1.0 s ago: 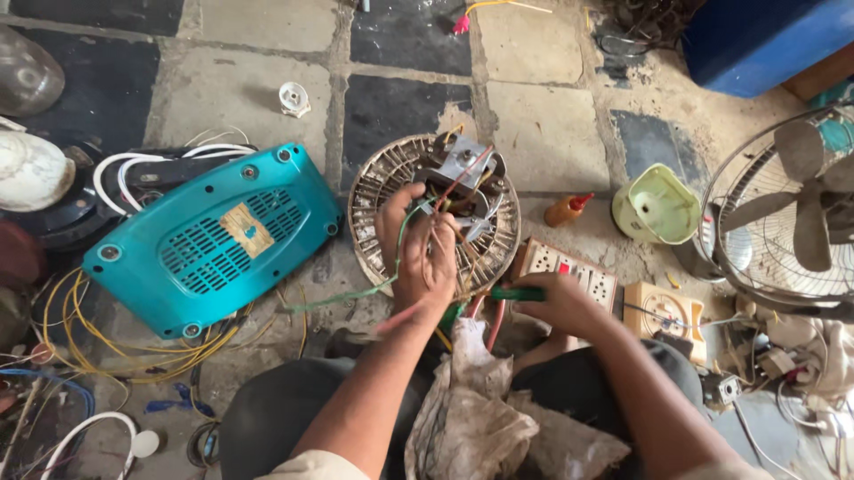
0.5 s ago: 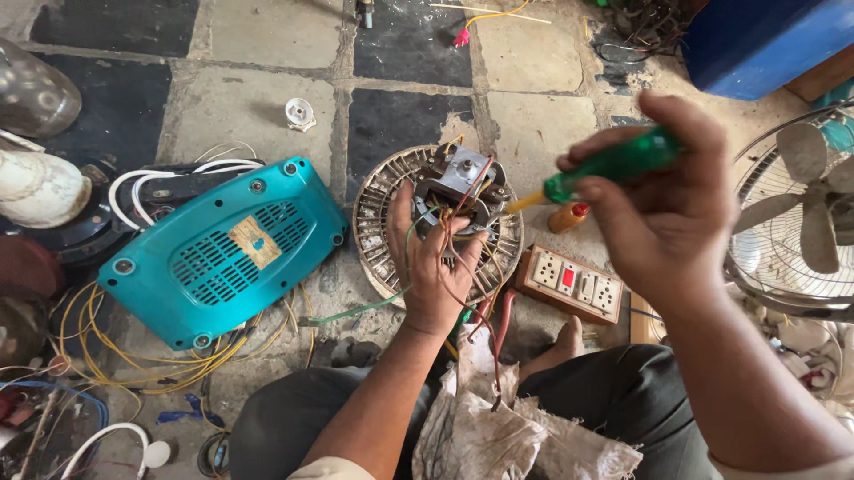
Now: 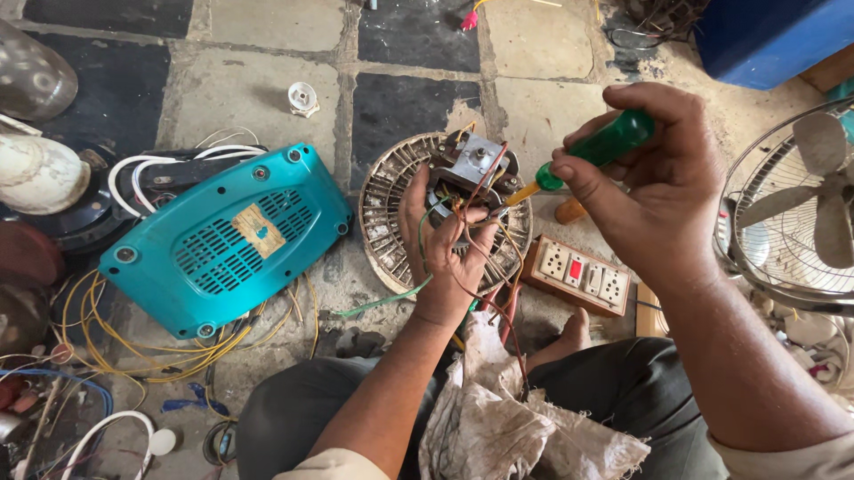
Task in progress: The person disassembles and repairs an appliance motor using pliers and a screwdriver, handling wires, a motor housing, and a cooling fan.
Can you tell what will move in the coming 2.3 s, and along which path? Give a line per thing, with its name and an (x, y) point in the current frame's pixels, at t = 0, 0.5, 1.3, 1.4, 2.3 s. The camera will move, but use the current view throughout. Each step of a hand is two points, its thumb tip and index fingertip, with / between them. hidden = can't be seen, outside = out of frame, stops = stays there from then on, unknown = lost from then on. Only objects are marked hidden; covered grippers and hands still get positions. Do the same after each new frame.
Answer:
green-handled screwdriver: (571, 160) (566, 165) (560, 165) (555, 164) (549, 157)
right hand: (562, 162)/(613, 101) (551, 156)/(607, 92) (572, 147)/(571, 127) (574, 174)/(544, 137) (561, 156)/(553, 120)

